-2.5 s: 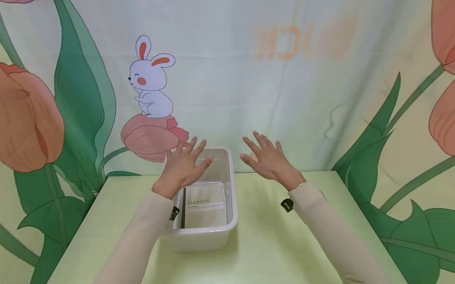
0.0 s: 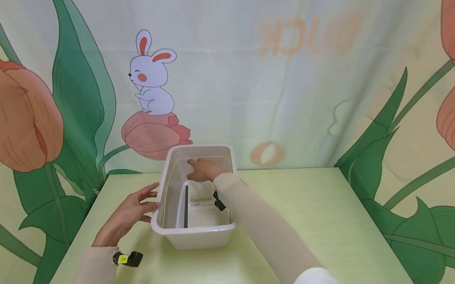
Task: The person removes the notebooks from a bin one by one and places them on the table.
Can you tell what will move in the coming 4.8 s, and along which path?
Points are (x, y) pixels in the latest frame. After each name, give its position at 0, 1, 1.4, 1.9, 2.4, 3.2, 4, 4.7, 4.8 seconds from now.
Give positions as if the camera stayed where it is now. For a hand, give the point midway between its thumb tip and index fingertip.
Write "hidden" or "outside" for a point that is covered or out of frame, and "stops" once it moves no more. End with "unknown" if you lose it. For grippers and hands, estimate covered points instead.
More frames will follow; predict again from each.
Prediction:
white Gambit notebook: (205, 207) (204, 209) (203, 207) (201, 205) (203, 197) (199, 157) (276, 162) (274, 191) (273, 191)
right hand: (187, 166) (190, 189) (187, 186) (182, 184) (179, 167) (176, 132) (250, 136) (249, 163) (248, 164)

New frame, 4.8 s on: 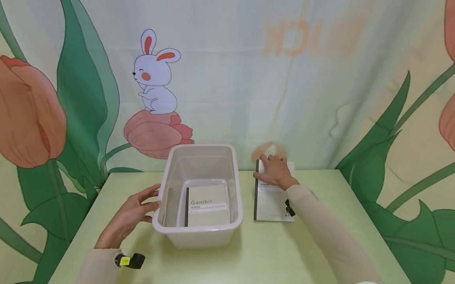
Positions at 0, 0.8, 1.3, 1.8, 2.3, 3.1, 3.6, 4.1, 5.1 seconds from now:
right hand: (249, 164) (243, 167) (247, 165) (254, 158) (253, 149) unknown

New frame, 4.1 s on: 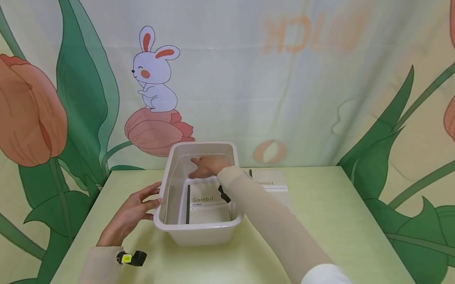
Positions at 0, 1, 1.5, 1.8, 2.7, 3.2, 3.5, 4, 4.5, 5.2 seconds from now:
white Gambit notebook: (208, 204) (208, 204) (206, 204) (206, 204) (208, 189) (207, 170) (225, 159) (278, 165) (310, 181) (314, 189)
right hand: (190, 165) (192, 186) (190, 183) (189, 182) (184, 159) (181, 140) (200, 132) (253, 142) (282, 158) (284, 163)

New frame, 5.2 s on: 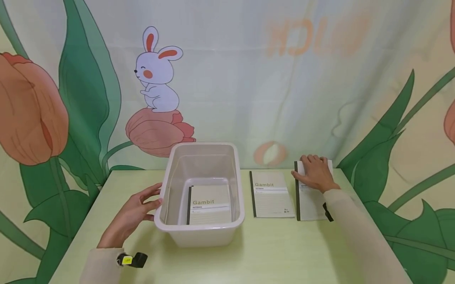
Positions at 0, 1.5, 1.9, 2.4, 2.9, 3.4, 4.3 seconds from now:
right hand: (284, 165) (283, 152) (272, 144) (241, 139) (211, 143) (193, 154) (192, 183)

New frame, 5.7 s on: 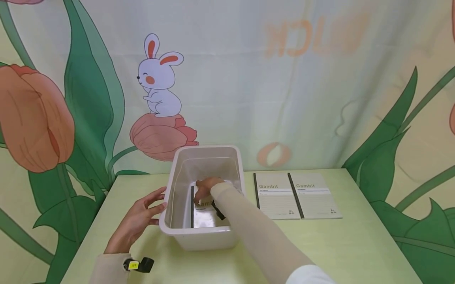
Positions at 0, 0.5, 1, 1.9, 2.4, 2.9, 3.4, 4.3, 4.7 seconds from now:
white Gambit notebook: (210, 208) (208, 206) (210, 194) (207, 158) (259, 165) (296, 201) (289, 226) (287, 237) (287, 238)
right hand: (195, 187) (189, 184) (186, 163) (183, 130) (233, 136) (268, 171) (259, 190) (252, 202) (253, 197)

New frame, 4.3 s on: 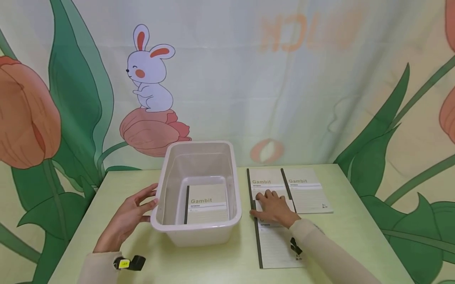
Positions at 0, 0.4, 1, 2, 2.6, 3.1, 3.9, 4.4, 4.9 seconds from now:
right hand: (245, 198) (247, 193) (249, 172) (204, 150) (189, 161) (186, 176) (188, 187) (187, 188) (186, 184)

